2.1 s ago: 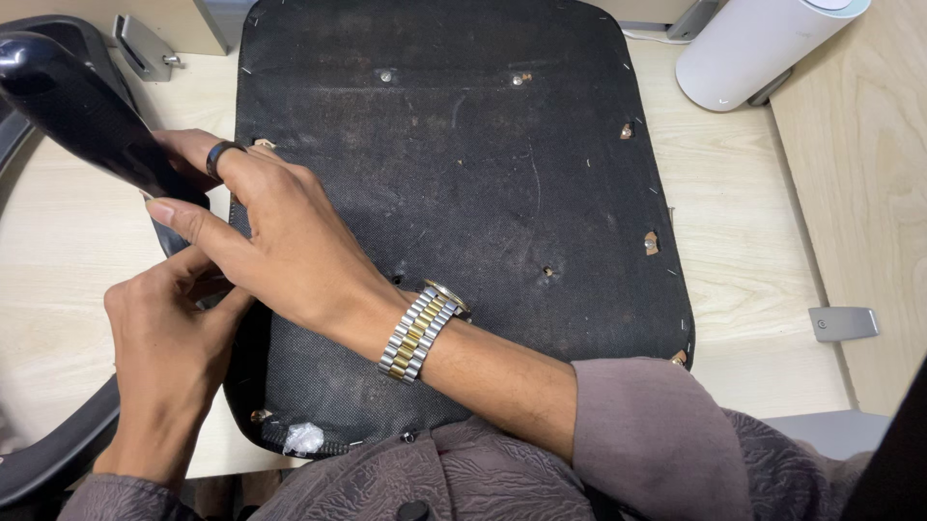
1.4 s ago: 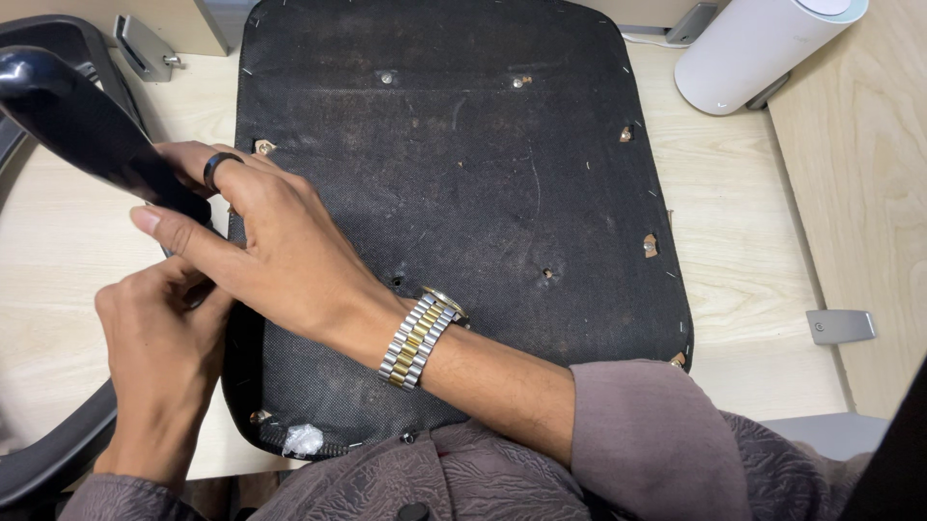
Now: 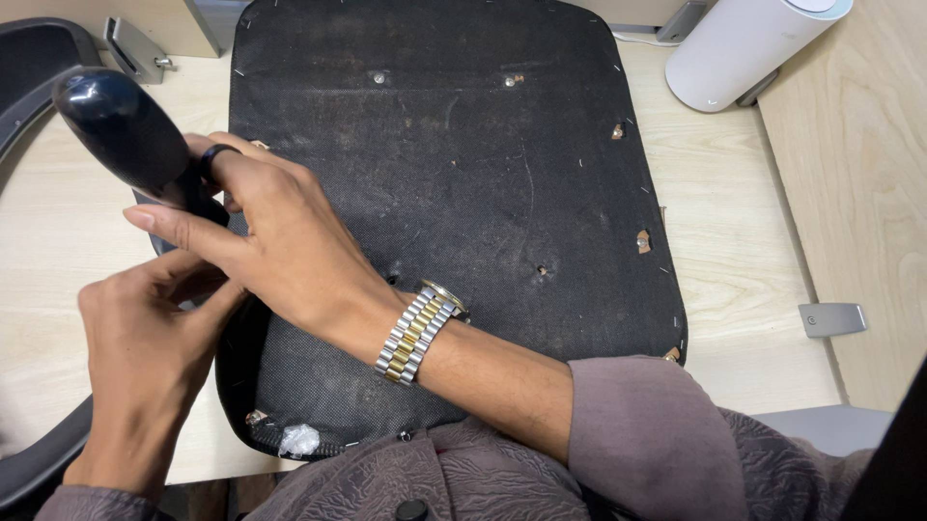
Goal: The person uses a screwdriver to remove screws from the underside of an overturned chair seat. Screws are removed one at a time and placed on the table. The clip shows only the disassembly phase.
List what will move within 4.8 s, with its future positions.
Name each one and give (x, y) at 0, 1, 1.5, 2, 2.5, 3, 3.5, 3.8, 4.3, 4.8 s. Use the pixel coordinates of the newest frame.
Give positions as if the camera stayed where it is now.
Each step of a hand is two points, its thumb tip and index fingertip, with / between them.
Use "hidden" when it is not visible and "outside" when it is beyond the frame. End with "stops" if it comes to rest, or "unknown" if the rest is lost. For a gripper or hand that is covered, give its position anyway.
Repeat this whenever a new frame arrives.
black-handled screwdriver: (174, 185) (149, 170) (192, 158) (137, 171) (147, 178) (143, 179) (151, 157) (173, 185) stops
left hand: (245, 276)/(225, 256) (242, 285)/(228, 258) (249, 266)/(228, 253) (227, 258)/(218, 239) (226, 265)/(204, 247) (220, 256)/(193, 239) (204, 246)/(198, 219) (209, 243)/(183, 218) (236, 248)/(217, 235) (238, 268)/(228, 279)
right hand: (128, 229)/(178, 200) (152, 221)/(156, 144) (153, 199)/(197, 158) (132, 224)/(146, 142) (119, 232)/(162, 165) (117, 232)/(162, 194) (143, 202)/(150, 136) (138, 236)/(196, 241) stops

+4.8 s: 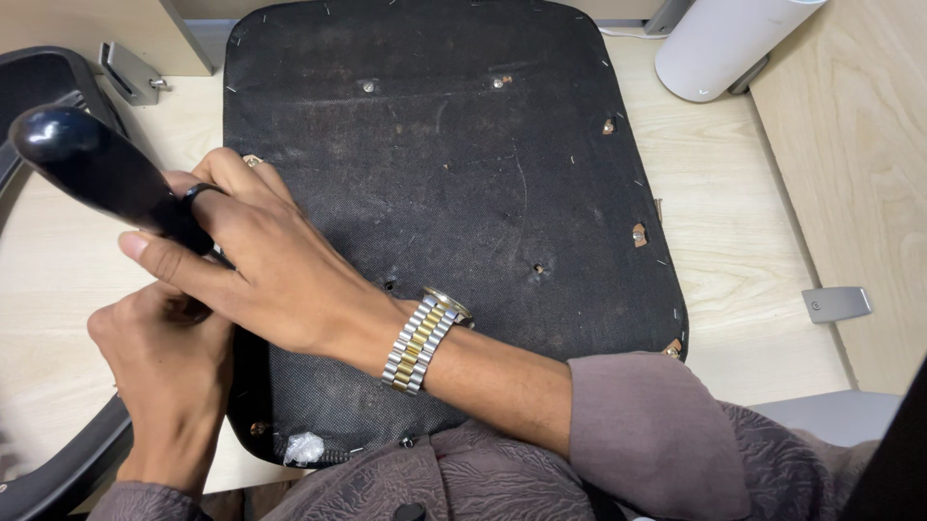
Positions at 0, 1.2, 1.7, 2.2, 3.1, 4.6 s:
black-handled screwdriver: (149, 205) (133, 209) (126, 211) (148, 192) (124, 188) (121, 204)
left hand: (225, 283)/(216, 294) (229, 281)/(202, 277) (218, 283)/(199, 287) (229, 276)/(202, 263) (237, 286)/(214, 259) (219, 282)/(200, 291)
right hand: (113, 258)/(177, 263) (105, 265)/(168, 242) (81, 260)/(144, 203) (90, 245)/(157, 219) (133, 236)/(125, 125) (80, 254)/(126, 159)

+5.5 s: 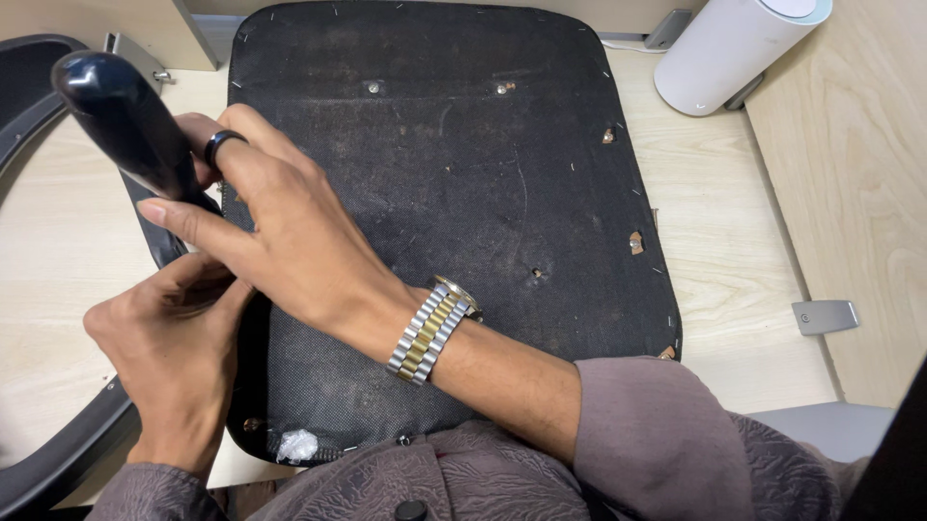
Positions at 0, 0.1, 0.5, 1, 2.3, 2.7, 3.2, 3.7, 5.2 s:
black-handled screwdriver: (167, 171) (168, 166) (174, 174) (162, 176) (166, 192) (169, 169) (177, 174) (158, 179) (192, 167)
left hand: (248, 268)/(222, 247) (254, 274)/(226, 253) (232, 265)/(211, 240) (232, 270)/(227, 246) (228, 268)/(204, 250) (237, 277)/(225, 254) (241, 270)/(222, 249) (231, 274)/(218, 254) (251, 273)/(226, 253)
right hand: (148, 220)/(176, 135) (150, 211)/(171, 107) (126, 220)/(159, 142) (141, 228)/(145, 103) (162, 244)/(184, 189) (183, 226)/(189, 110) (172, 229)/(183, 108) (142, 229)/(155, 121) (139, 220)/(186, 138)

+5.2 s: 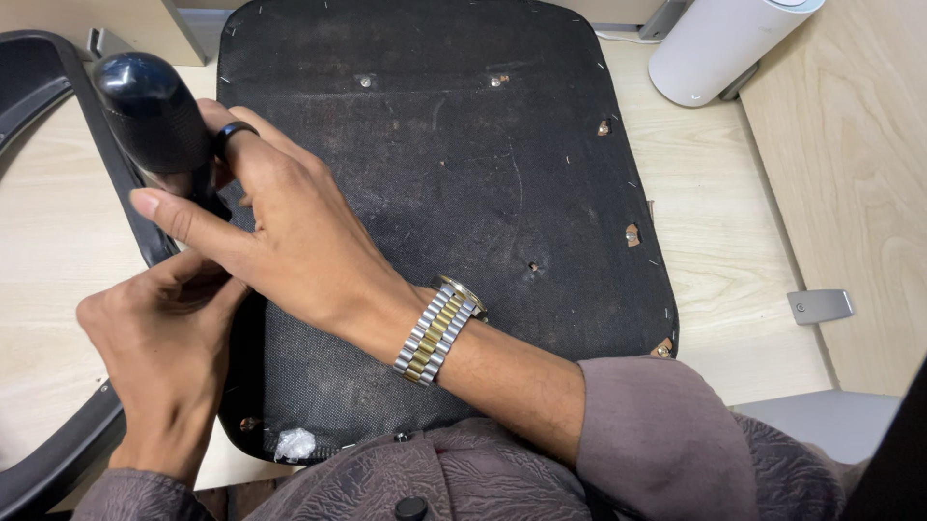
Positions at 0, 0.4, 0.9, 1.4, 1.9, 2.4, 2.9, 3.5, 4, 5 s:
black-handled screwdriver: (177, 159) (181, 158) (121, 198) (152, 161) (162, 174) (178, 160) (167, 166) (190, 148) (217, 153) (201, 178)
left hand: (242, 269)/(215, 248) (244, 272)/(214, 257) (206, 276)/(190, 266) (216, 278)/(203, 256) (234, 283)/(217, 253) (237, 286)/(215, 262) (225, 271)/(201, 252) (235, 287)/(214, 263) (243, 279)/(215, 264) (213, 284)/(194, 263)
right hand: (122, 214)/(170, 130) (140, 208)/(179, 169) (92, 252)/(191, 252) (146, 234)/(184, 145) (162, 235)/(190, 164) (127, 214)/(195, 187) (117, 216)/(188, 167) (146, 185)/(196, 94) (153, 188)/(209, 146) (150, 217)/(194, 190)

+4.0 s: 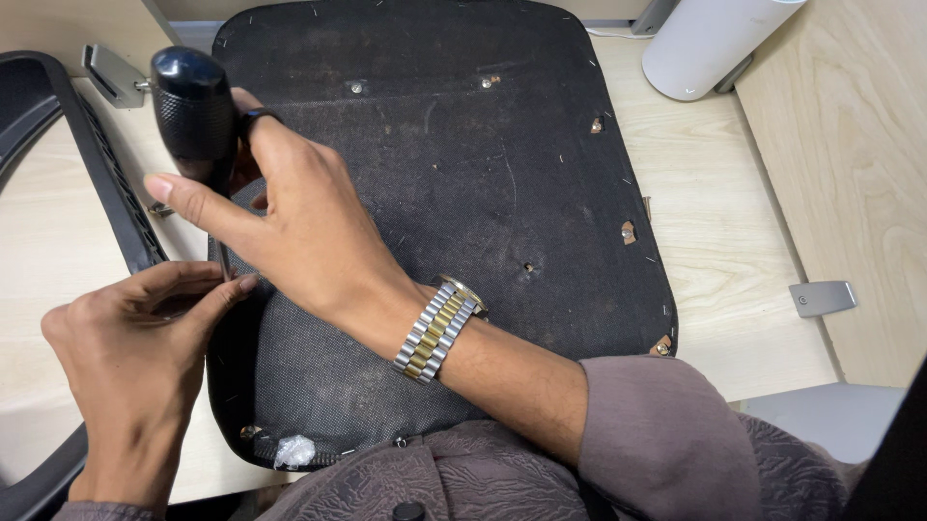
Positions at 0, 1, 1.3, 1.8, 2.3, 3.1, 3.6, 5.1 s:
black-handled screwdriver: (206, 159) (190, 185) (187, 187) (324, 141) (382, 216) (435, 209) (695, 200) (437, 243)
silver screw: hidden (239, 286) (241, 287) (263, 278) (331, 229) (566, 180) (655, 161) (669, 228)
left hand: (239, 284)/(210, 270) (209, 290)/(190, 270) (214, 290)/(189, 269) (244, 273)/(229, 252) (310, 221)/(300, 198) (378, 193)/(364, 159) (351, 245)/(353, 225) (352, 266)/(339, 214)
right hand: (141, 195)/(198, 153) (139, 224)/(184, 196) (135, 228)/(181, 197) (287, 141)/(327, 152) (333, 188)/(342, 190) (390, 199)/(394, 201) (665, 169)/(667, 167) (403, 254)/(401, 235)

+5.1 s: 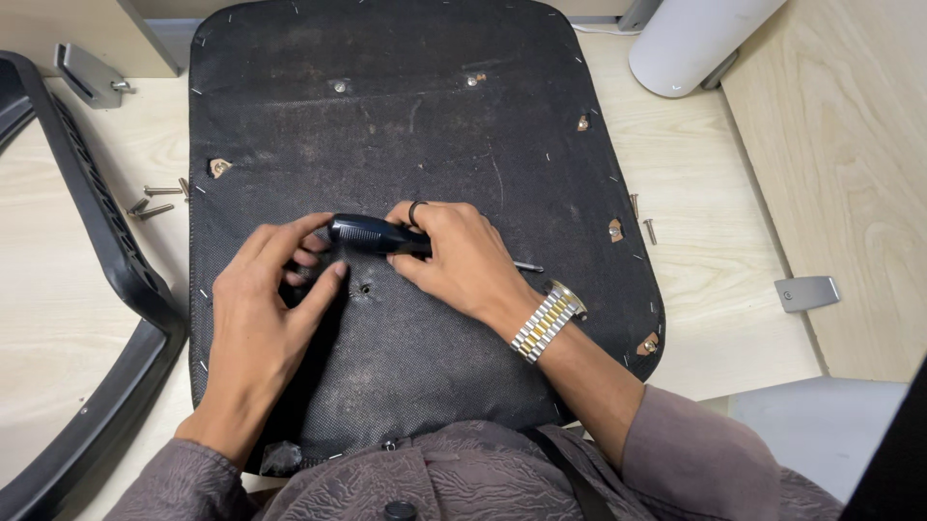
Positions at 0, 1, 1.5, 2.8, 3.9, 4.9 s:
black-handled screwdriver: (427, 245) (433, 235) (433, 237) (485, 163) (399, 53) (371, 38)
left hand: (340, 272)/(326, 219) (299, 256)/(272, 220) (299, 255)/(266, 219) (328, 164)/(296, 113) (341, 95)/(335, 82) (340, 93)/(333, 78)
right hand: (393, 258)/(390, 238) (394, 244)/(398, 220) (393, 247)/(397, 222) (489, 109)/(478, 147) (373, 54)/(398, 61) (332, 46)/(367, 39)

